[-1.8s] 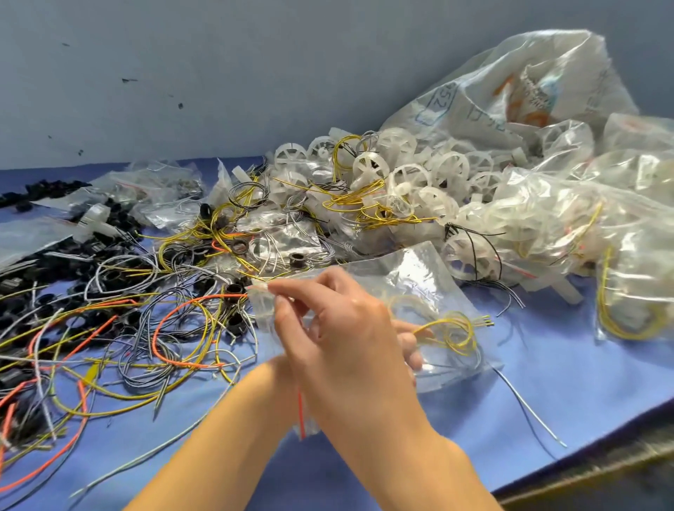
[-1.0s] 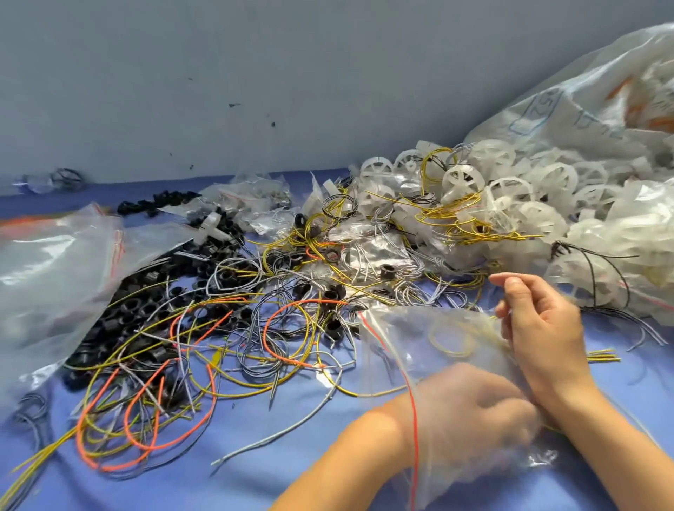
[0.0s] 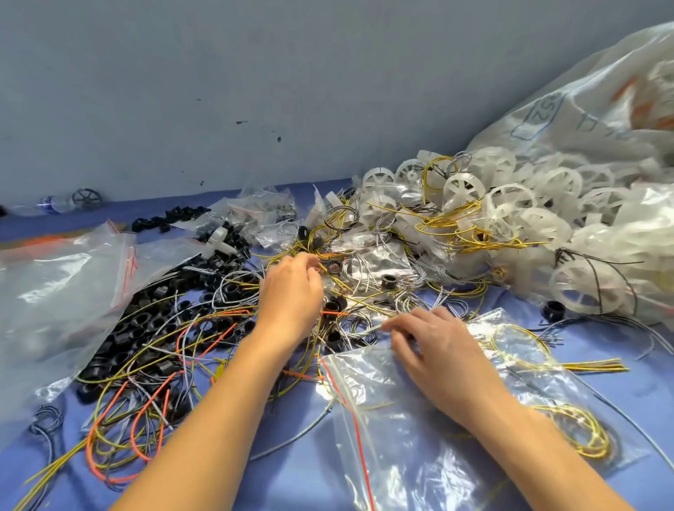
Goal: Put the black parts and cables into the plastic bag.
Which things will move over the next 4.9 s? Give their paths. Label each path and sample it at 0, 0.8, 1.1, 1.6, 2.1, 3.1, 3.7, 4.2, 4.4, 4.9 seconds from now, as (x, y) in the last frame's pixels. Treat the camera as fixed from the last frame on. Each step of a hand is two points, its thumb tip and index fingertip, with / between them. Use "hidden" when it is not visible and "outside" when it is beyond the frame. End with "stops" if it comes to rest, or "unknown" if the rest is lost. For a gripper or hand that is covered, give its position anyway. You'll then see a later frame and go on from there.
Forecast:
large clear zip bag with red seal: (463, 421) (451, 435) stops
coiled white cable: hidden hidden hidden hidden hidden (436, 310) (429, 273) (383, 282) (382, 271) (349, 271)
left hand: (310, 266)/(317, 257) (346, 251)/(348, 241) (314, 263)/(319, 262) (312, 237)/(313, 217) (327, 240)/(322, 242) (434, 326)/(417, 317) (411, 272)/(421, 251) (341, 260)/(347, 266) (359, 271)/(380, 282) (343, 301)/(362, 315)
right hand: (392, 331)/(382, 330) (387, 307)/(376, 301) (382, 293)/(370, 292) (456, 256)/(435, 245) (555, 244)/(541, 230) (475, 297)/(452, 292) (453, 269)/(440, 258) (419, 306)/(408, 313) (397, 285)/(373, 278) (351, 293)/(337, 294)

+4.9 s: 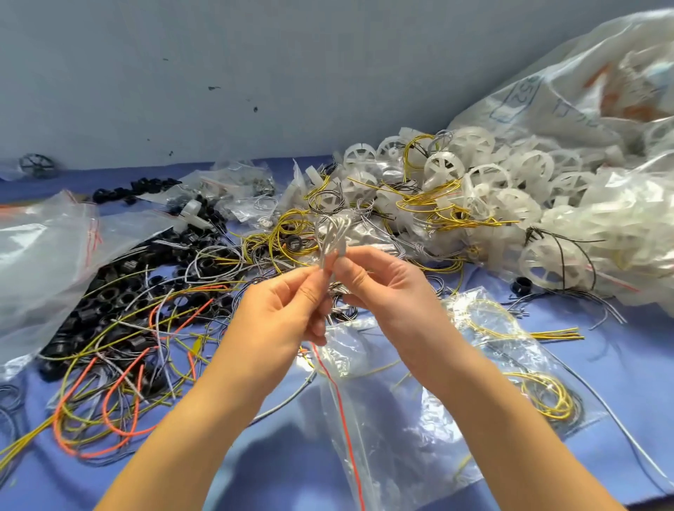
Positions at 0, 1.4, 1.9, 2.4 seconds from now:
large clear zip bag with red seal: (437, 406) (435, 387) (440, 389) (401, 389)
coiled white cable: (333, 242) hidden (510, 397) (510, 397)
right hand: (335, 264)/(321, 265) (318, 356)/(303, 370) (344, 322)/(308, 320) (405, 306)/(380, 299)

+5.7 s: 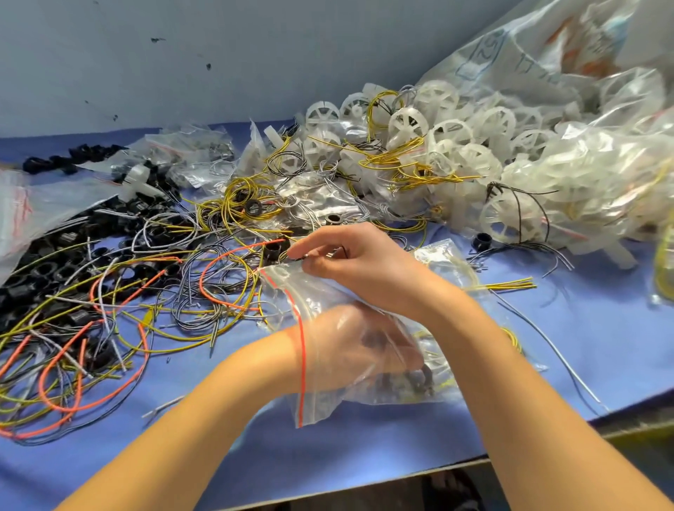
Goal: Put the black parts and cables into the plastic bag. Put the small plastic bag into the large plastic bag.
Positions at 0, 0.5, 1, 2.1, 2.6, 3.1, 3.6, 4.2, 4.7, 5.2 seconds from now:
small clear zip bag of parts: (316, 202) (316, 202) (316, 202) (316, 202) (316, 202) (318, 202) (320, 201) (317, 154) (307, 276) (303, 211)
right hand: (304, 262)/(286, 256) (389, 191)/(372, 186) (356, 200)/(336, 194) (220, 292)/(198, 291) (230, 270)/(202, 271) (294, 212)/(267, 201) (454, 144)/(446, 120) (431, 170)/(419, 152) (323, 232)/(313, 217) (341, 162)/(294, 184)

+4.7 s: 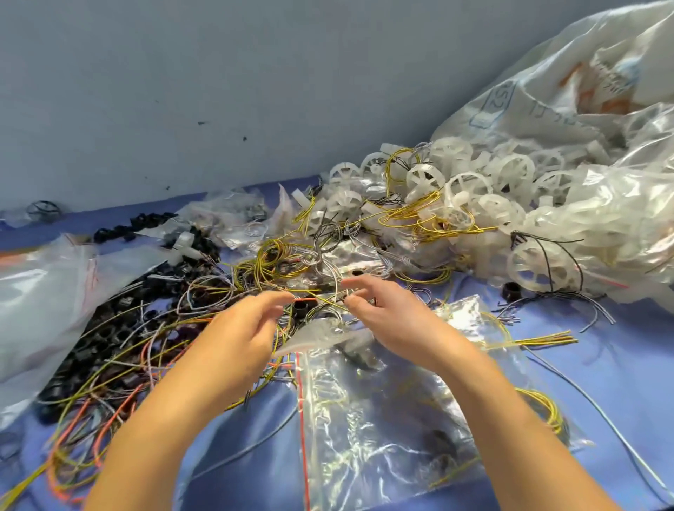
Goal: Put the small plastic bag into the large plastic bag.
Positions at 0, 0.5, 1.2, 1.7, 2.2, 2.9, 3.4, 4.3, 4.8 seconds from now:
small clear zip bag of parts: (332, 337) (322, 279) (327, 267) (315, 231) (293, 273) (274, 315) (289, 306) (302, 301) (307, 299)
left hand: (269, 313)/(298, 293) (297, 265)/(307, 272) (299, 265)/(313, 264) (294, 274)/(300, 271) (304, 291)/(309, 295) (292, 302)/(311, 302) (297, 303)/(300, 307) (296, 301)/(309, 302) (303, 305)/(313, 301)
right hand: (345, 294)/(336, 278) (357, 236)/(315, 255) (324, 269)/(300, 276) (297, 303)/(292, 268) (305, 291)/(293, 287) (289, 327)/(288, 309) (296, 316)/(296, 306) (304, 323)/(303, 299) (312, 314)/(307, 300)

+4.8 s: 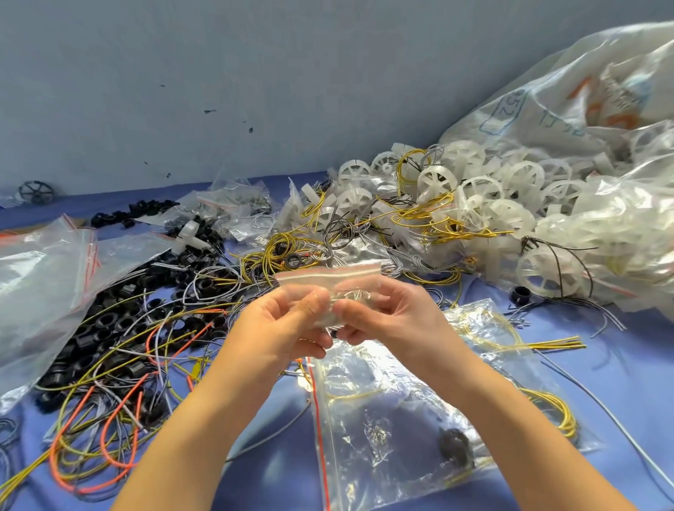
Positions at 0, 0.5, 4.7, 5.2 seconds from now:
small clear zip bag of parts: (332, 293) (332, 306) (482, 442) (482, 442)
left hand: (329, 299)/(335, 296) (348, 313)/(343, 291) (275, 264)/(314, 259) (467, 225)/(462, 218)
right hand: (336, 308)/(330, 294) (346, 294)/(342, 292) (461, 279)/(441, 277) (489, 274)/(466, 271)

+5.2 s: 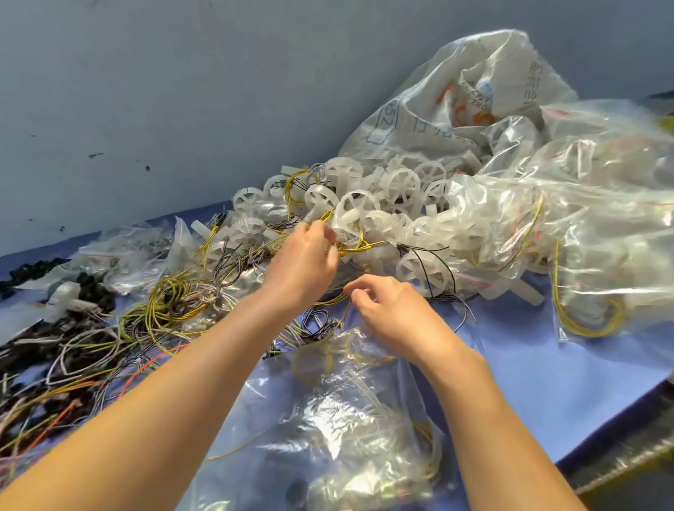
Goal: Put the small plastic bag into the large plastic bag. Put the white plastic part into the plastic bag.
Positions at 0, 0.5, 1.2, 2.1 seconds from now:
large clear zip bag with red seal: (326, 427) (326, 427) (326, 427) (303, 453)
white plastic wheel part: (379, 228) (382, 227) (245, 242) (113, 420)
left hand: (335, 244)/(333, 236) (380, 254)/(377, 240) (253, 258)/(265, 246) (83, 420)/(96, 437)
right hand: (357, 290)/(342, 288) (370, 290)/(373, 306) (279, 248)/(270, 241) (183, 360)/(156, 351)

